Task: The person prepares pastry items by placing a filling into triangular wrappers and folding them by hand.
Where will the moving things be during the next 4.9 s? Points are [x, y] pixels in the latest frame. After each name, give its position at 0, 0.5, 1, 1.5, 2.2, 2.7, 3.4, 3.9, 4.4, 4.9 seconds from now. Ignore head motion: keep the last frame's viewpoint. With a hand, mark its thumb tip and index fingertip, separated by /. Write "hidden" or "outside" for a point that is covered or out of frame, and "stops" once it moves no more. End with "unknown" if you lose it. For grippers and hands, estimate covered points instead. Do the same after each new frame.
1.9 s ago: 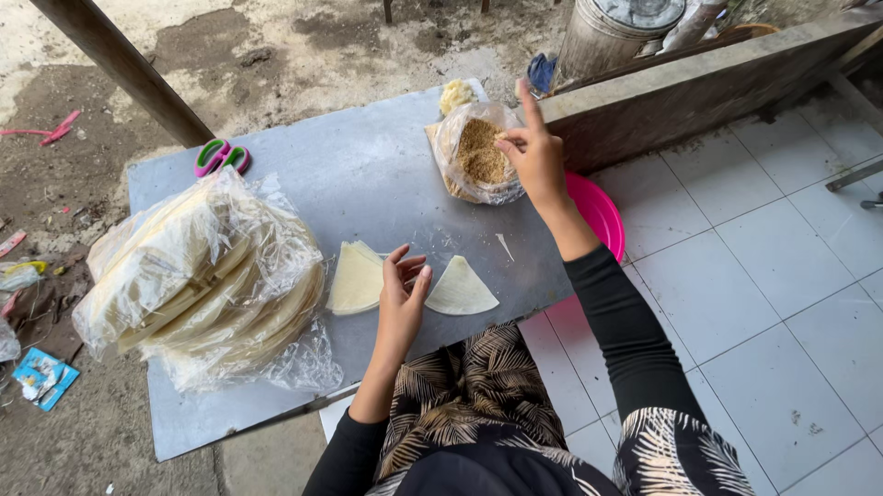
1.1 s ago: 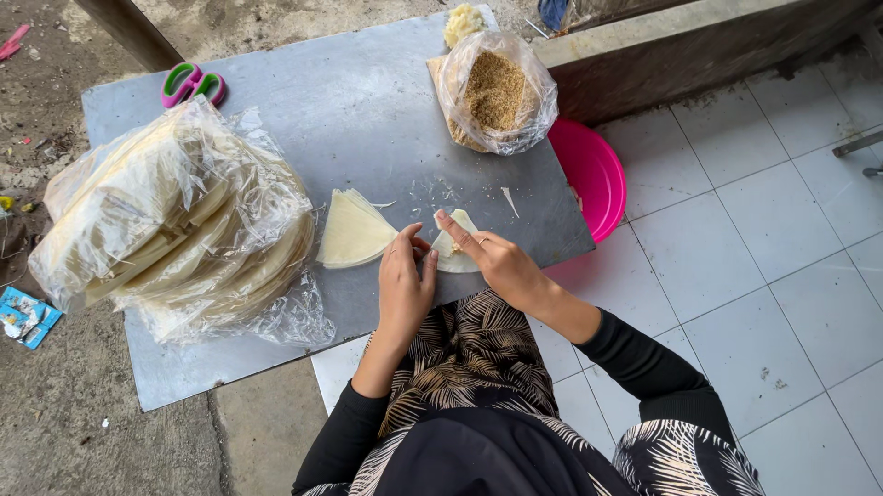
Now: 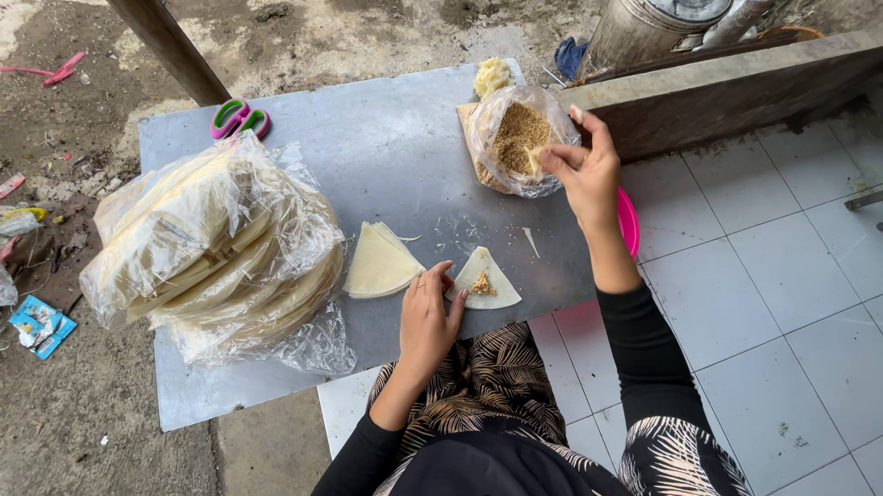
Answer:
triangular pastry wrapper: [484, 282] [484, 282] [484, 282] [484, 282] [488, 279] [486, 274] [482, 266] [485, 266] [486, 258] [481, 258]
small pale flat scoop: [535, 161] [517, 141] stops
left hand: [464, 291]/[447, 262] [463, 287]/[443, 262] [459, 287]/[438, 270] [464, 291]/[442, 270] [471, 302]/[459, 282] [471, 307]/[475, 292] [474, 279]/[468, 272] [474, 294]/[474, 283] [479, 271]/[467, 264] [474, 272]/[466, 267]
right hand: [540, 153]/[567, 110] [525, 130]/[540, 91] [532, 134]/[551, 93] [539, 192]/[583, 138] [503, 290]/[542, 247] [494, 295]/[524, 252] [483, 279]/[501, 226] [487, 292]/[499, 254] [487, 272]/[506, 235] [479, 269]/[491, 228]

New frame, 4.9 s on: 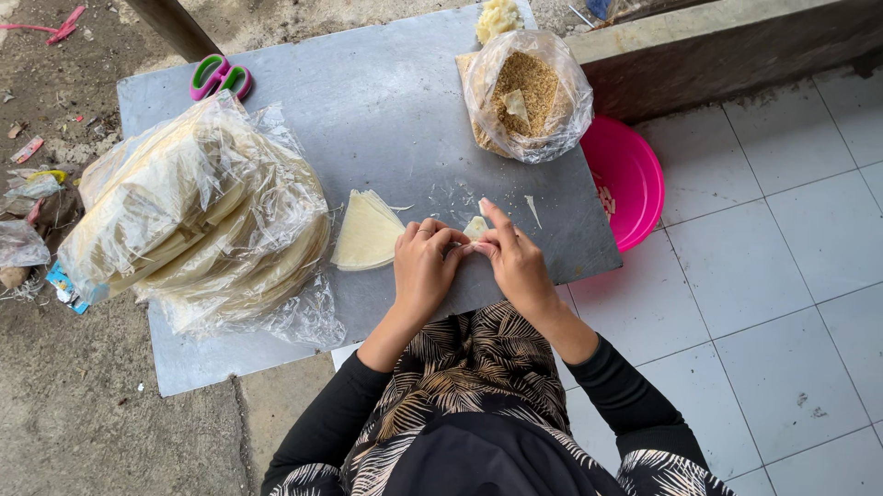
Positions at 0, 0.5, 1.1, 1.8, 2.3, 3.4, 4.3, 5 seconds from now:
triangular pastry wrapper: [475, 234] [476, 230] [475, 244] [477, 241] [482, 235] [686, 156] hidden hidden
triangular pastry wrapper: hidden hidden hidden hidden hidden [367, 238] [380, 226] [461, 251]
left hand: [469, 247]/[461, 242] [469, 239]/[466, 232] [471, 248]/[460, 246] [477, 244]/[469, 238] [475, 239]/[474, 231] [357, 275]/[338, 257] [359, 274]/[326, 246] [443, 274]/[421, 267]
right hand: [475, 244]/[488, 200] [477, 246]/[484, 203] [479, 249]/[496, 201] [483, 247]/[498, 201] [484, 237]/[506, 194] [726, 177]/[806, 149] [397, 217]/[405, 170] [499, 242]/[473, 225]

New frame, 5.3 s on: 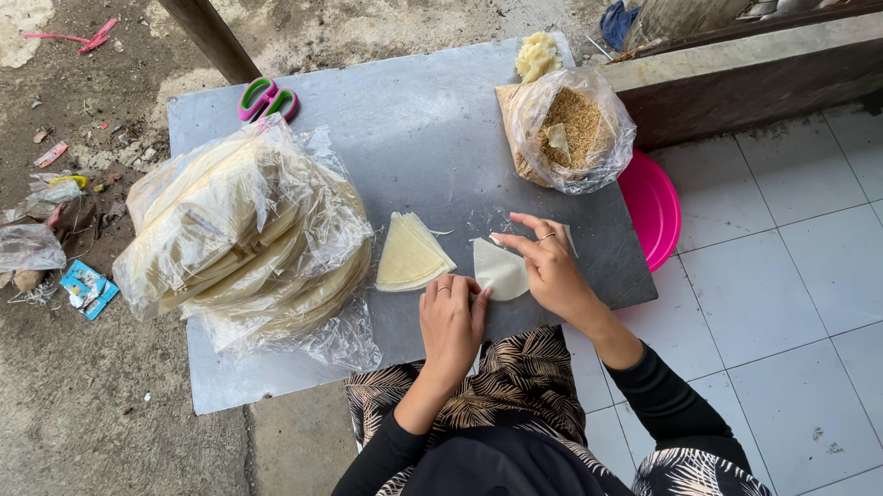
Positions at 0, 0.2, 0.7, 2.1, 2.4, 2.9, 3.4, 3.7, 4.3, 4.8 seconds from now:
small pale flat scoop: [557, 138] [557, 138] [557, 138] [557, 138] [556, 143] [555, 139] [554, 135] [554, 133] [515, 216] [479, 275]
left hand: [488, 291]/[475, 291] [474, 292]/[457, 286] stops
right hand: [531, 252]/[498, 236] [529, 258]/[487, 242] [519, 264]/[479, 241] [564, 195]/[551, 173] [556, 145]/[563, 111] [544, 130]/[546, 86] [535, 139]/[548, 89] [550, 131]/[572, 87] [515, 217]/[536, 186] [497, 296]/[478, 263]

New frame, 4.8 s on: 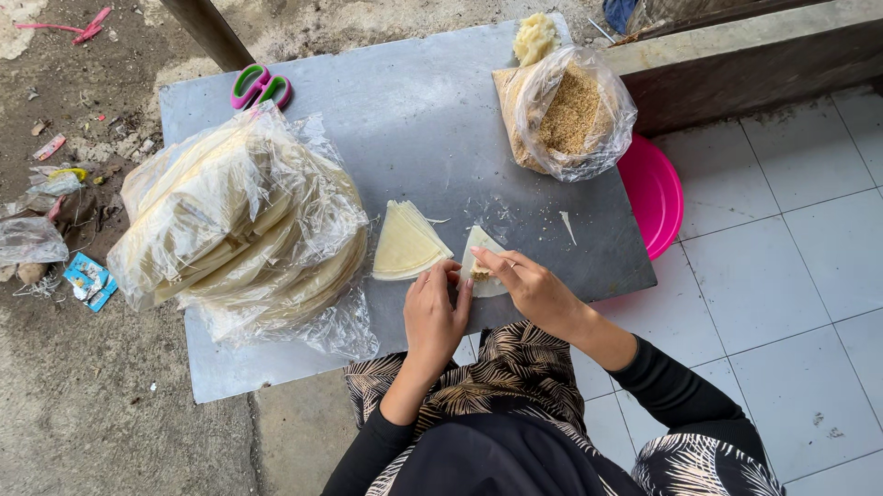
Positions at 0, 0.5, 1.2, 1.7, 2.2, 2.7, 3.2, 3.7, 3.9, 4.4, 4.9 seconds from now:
triangular pastry wrapper: [481, 266] [481, 266] [481, 266] [490, 264] [490, 265] [486, 257] [486, 251] [482, 253] [484, 248] stops
small pale flat scoop: [479, 260] [487, 256] [567, 113] stops
left hand: [468, 281]/[457, 269] [470, 281]/[457, 269] [472, 282]/[456, 266] [482, 298]/[463, 264] [478, 297]/[478, 281] [478, 282]/[477, 279] [485, 278]/[479, 265] [473, 273]/[473, 266] [475, 273]/[473, 267] [474, 265]/[469, 261] [478, 255]/[467, 251]
right hand: [497, 282]/[478, 249] [501, 259]/[509, 229] [588, 123]/[584, 92] [513, 270]/[518, 234] [508, 270]/[522, 226] [494, 289]/[504, 243] [489, 271]/[492, 234] [492, 272]/[487, 238] [490, 271]/[485, 239] [489, 269]/[485, 239] [488, 250]/[488, 213]

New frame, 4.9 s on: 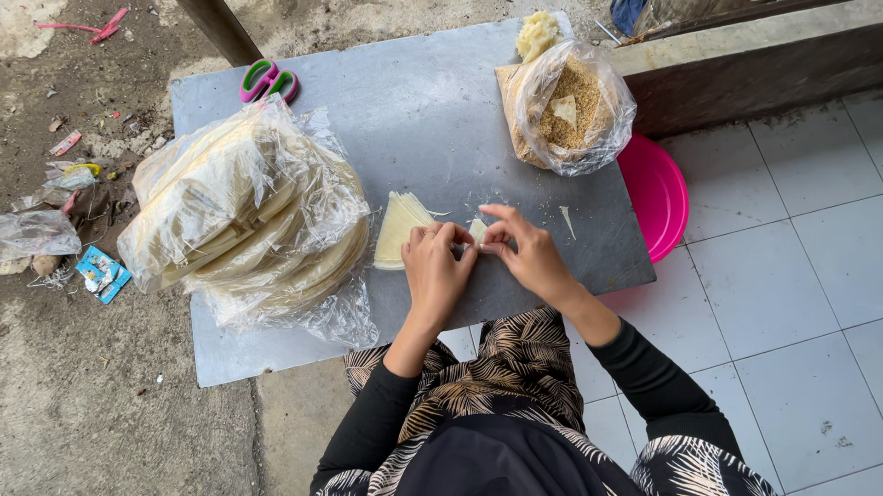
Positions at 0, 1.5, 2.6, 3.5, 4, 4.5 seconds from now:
triangular pastry wrapper: hidden [412, 223] [403, 229] [513, 196] [489, 230] [491, 224]
left hand: [474, 248]/[464, 244] [441, 240]/[409, 223] [399, 271]/[373, 249] [464, 270]/[457, 254] [479, 246]/[448, 227] [477, 240]/[462, 239]
right hand: [485, 243]/[485, 206] [481, 231]/[481, 182] [421, 261]/[407, 234] [534, 182]/[550, 145] [524, 228]/[501, 209] [532, 190]/[512, 171]

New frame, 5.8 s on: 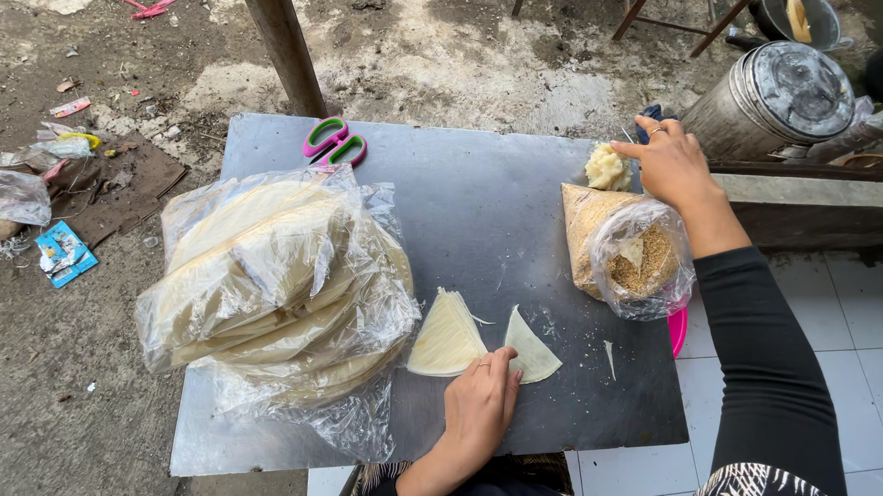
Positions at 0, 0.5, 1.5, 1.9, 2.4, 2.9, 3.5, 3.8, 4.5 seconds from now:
right hand: [656, 161]/[613, 148] [663, 193]/[628, 183] [545, 359]/[508, 340] [560, 351]/[522, 335] [550, 333]/[518, 318] [565, 343]/[530, 322] [552, 349]/[522, 334] [563, 345]/[536, 337] [593, 349]/[570, 340]

